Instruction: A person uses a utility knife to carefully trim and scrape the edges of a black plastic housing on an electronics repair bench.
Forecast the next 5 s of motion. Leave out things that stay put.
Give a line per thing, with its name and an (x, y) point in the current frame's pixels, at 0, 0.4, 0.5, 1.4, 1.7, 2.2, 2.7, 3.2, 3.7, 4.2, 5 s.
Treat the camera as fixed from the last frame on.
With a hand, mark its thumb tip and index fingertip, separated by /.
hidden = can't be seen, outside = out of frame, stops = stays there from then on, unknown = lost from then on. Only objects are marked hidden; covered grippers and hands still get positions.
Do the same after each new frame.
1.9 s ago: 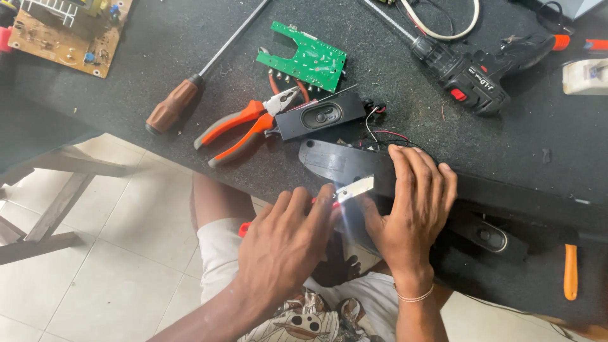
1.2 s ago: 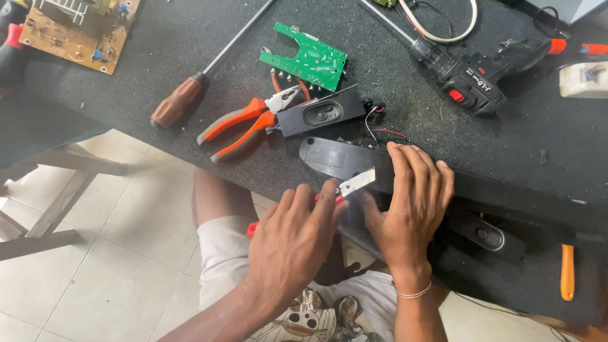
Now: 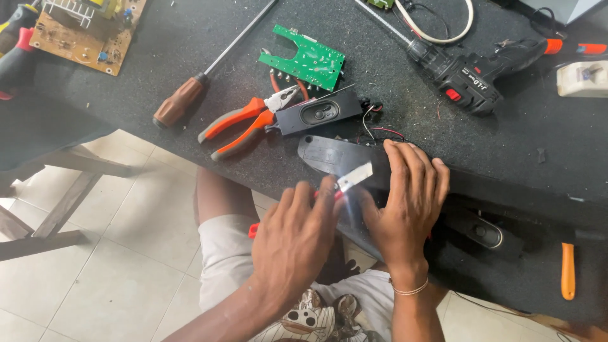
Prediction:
red utility knife: (340, 185) (344, 189) (341, 187) (342, 189) (341, 186) (334, 178) (327, 164) (330, 169) (328, 166) (332, 167) (334, 163)
left hand: (343, 199)/(329, 179) (344, 203)/(329, 182) (343, 203)/(328, 183) (346, 204)/(328, 186) (345, 201)/(328, 185) (338, 194)/(320, 180) (326, 173)/(313, 159) (328, 179)/(318, 162) (327, 176)/(317, 159) (329, 178)/(320, 161) (333, 172)/(320, 157)

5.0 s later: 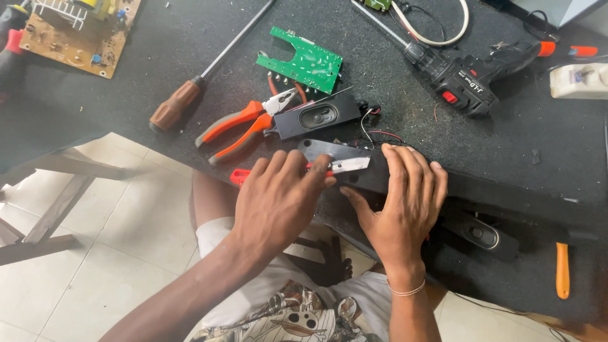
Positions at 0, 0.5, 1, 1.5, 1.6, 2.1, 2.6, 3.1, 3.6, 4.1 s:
red utility knife: (333, 167) (331, 164) (328, 163) (325, 159) (336, 173) (343, 173) (345, 172) (337, 164) (333, 165) (331, 165)
left hand: (333, 176)/(320, 161) (330, 172)/(317, 158) (328, 174)/(317, 159) (324, 171)/(313, 154) (335, 185)/(324, 164) (331, 181)/(331, 164) (325, 183)/(333, 163) (336, 173)/(321, 161) stops

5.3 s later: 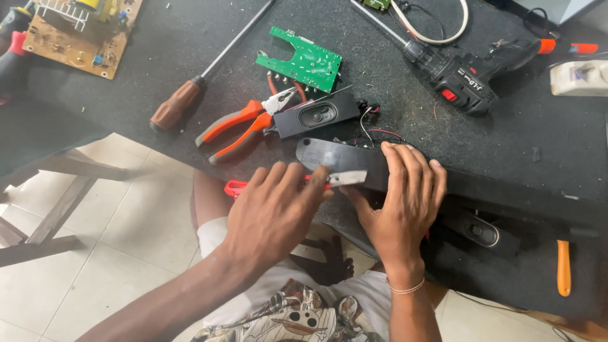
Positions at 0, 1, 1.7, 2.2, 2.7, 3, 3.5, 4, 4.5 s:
red utility knife: (332, 180) (334, 187) (333, 181) (335, 178) (338, 177) (348, 191) (349, 193) (349, 183) (347, 167)
left hand: (329, 191)/(322, 168) (335, 198)/(320, 178) (333, 191)/(321, 175) (336, 190)/(323, 167) (338, 190)/(326, 164) (348, 202)/(337, 178) (348, 206)/(337, 182) (348, 195)/(335, 170) (340, 178)/(332, 160)
right hand: (342, 186)/(386, 146) (346, 188)/(386, 146) (342, 186)/(387, 146) (344, 186)/(388, 146) (343, 187)/(387, 146) (350, 192)/(389, 145) (349, 197)/(388, 146) (346, 192)/(387, 147) (343, 185)/(389, 146)

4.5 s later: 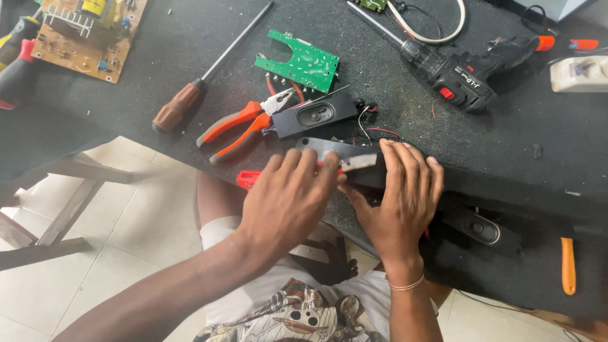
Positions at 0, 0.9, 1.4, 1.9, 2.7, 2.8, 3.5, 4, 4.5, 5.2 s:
red utility knife: (343, 165) (345, 170) (337, 174) (327, 187) (329, 191) (328, 191) (324, 183) (327, 186) stops
left hand: (336, 176)/(328, 158) (337, 177)/(331, 161) (340, 186)/(324, 166) (328, 198)/(314, 180) (329, 205)/(316, 184) (327, 203)/(316, 183) (325, 195)/(312, 176) (328, 199)/(314, 179) stops

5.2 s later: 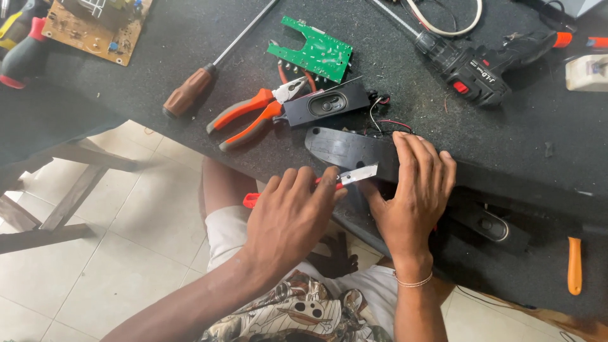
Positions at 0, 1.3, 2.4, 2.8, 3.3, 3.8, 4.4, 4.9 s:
red utility knife: (342, 179) (334, 174) (337, 189) (327, 174) (329, 171) (329, 159) (329, 161) (325, 156)
left hand: (344, 192)/(328, 174) (333, 184)/(323, 166) (336, 201)/(327, 182) (325, 187)/(315, 169) (329, 182)/(315, 168) (330, 170)/(316, 153) (329, 172)/(317, 154) (326, 169)/(314, 149)

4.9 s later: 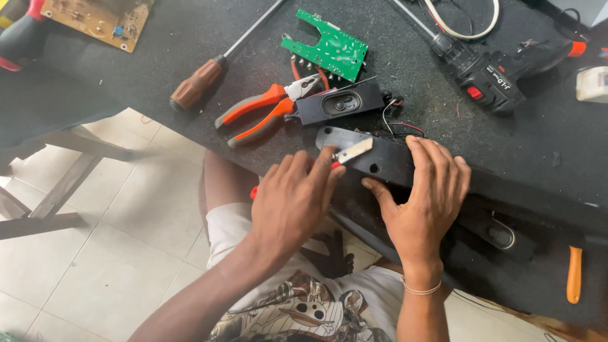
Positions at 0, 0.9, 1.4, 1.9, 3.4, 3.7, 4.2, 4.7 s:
red utility knife: (339, 158) (347, 169) (343, 166) (332, 166) (304, 171) (313, 173) (314, 200) (324, 204)
black plastic housing: (475, 189) (471, 192) (468, 191) (466, 193) (481, 213) (475, 216) (475, 212) (466, 214)
left hand: (340, 171)/(329, 150) (349, 185)/(334, 154) (344, 182)/(330, 151) (338, 179)/(317, 156) (306, 186)/(289, 158) (315, 187)/(300, 161) (319, 219)/(297, 181) (298, 225)/(298, 218)
right hand: (364, 178)/(412, 140) (362, 178)/(410, 141) (361, 178)/(410, 141) (360, 180)/(410, 141) (362, 187)/(410, 163) (354, 194)/(401, 174) (367, 209)/(400, 207) (383, 216)/(390, 220)

